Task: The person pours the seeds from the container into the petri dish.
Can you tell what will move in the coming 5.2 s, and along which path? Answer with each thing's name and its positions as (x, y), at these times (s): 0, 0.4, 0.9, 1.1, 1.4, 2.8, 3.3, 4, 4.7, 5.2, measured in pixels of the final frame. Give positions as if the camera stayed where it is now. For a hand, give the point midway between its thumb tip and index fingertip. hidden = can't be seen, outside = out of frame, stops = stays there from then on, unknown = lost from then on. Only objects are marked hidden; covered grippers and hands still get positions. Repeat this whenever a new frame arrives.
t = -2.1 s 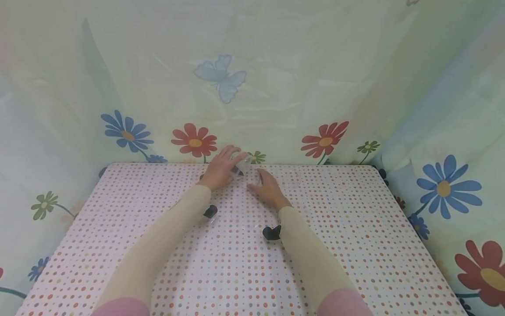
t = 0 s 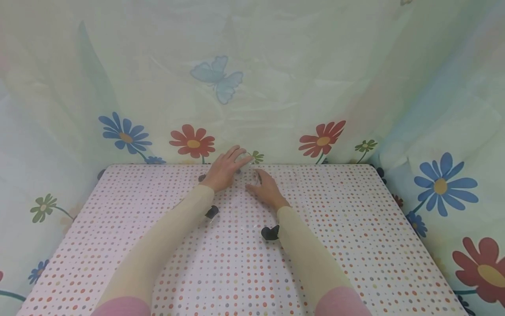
clear plastic seed container: (242, 162) (243, 162) (242, 162) (241, 163) (240, 163) (241, 164) (246, 163) (250, 164) (257, 166) (261, 166)
left hand: (253, 164) (253, 163) (251, 163) (250, 162) (248, 161) (252, 162) (256, 161) (264, 162) (271, 163) (274, 163)

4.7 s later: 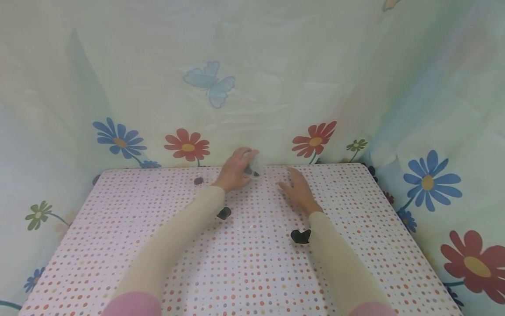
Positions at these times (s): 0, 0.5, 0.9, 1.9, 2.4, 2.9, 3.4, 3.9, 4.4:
clear plastic seed container: (252, 167) (255, 167) (255, 166) (262, 167) (267, 167) (272, 168) (276, 167) stops
left hand: (265, 164) (268, 164) (269, 163) (276, 163) (280, 163) (283, 164) (286, 163) (289, 166) (293, 169)

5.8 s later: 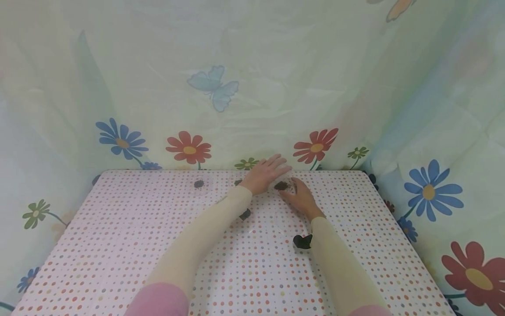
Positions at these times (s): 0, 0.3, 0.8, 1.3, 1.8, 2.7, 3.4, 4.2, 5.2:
clear plastic seed container: (278, 174) (277, 173) (274, 172) (270, 171) (266, 170) (254, 169) (244, 169) (236, 171) (216, 170)
left hand: (291, 173) (288, 170) (284, 168) (282, 168) (277, 167) (264, 168) (254, 168) (244, 168) (227, 168)

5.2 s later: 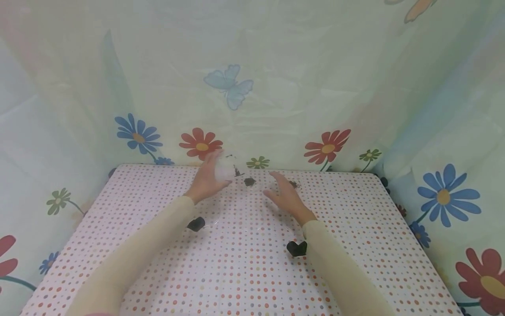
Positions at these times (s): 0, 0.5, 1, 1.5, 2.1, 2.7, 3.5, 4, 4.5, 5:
clear plastic seed container: (227, 168) (218, 167) (209, 167) (200, 168) (192, 171) (184, 176) (176, 180) stops
left hand: (238, 165) (229, 165) (222, 166) (212, 167) (201, 170) (193, 174) (184, 177) (182, 177) (178, 176) (176, 176)
right hand: (279, 181) (272, 182) (267, 182) (262, 182) (257, 182) (252, 183) (247, 184) (244, 184) stops

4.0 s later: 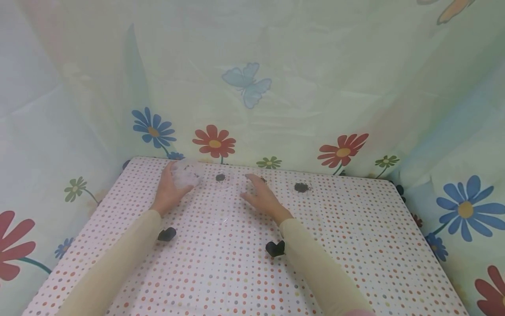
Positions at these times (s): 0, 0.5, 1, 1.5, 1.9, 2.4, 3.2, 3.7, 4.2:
left hand: (193, 173) (189, 172) (187, 172) (187, 173) (187, 174) (187, 175) (191, 176) (202, 180) (209, 184)

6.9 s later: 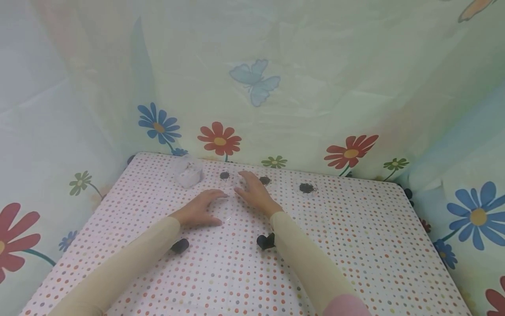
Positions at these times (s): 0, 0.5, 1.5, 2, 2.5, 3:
clear petri dish lid: (219, 206) (221, 203) (223, 189) (225, 185) (226, 182) (227, 180)

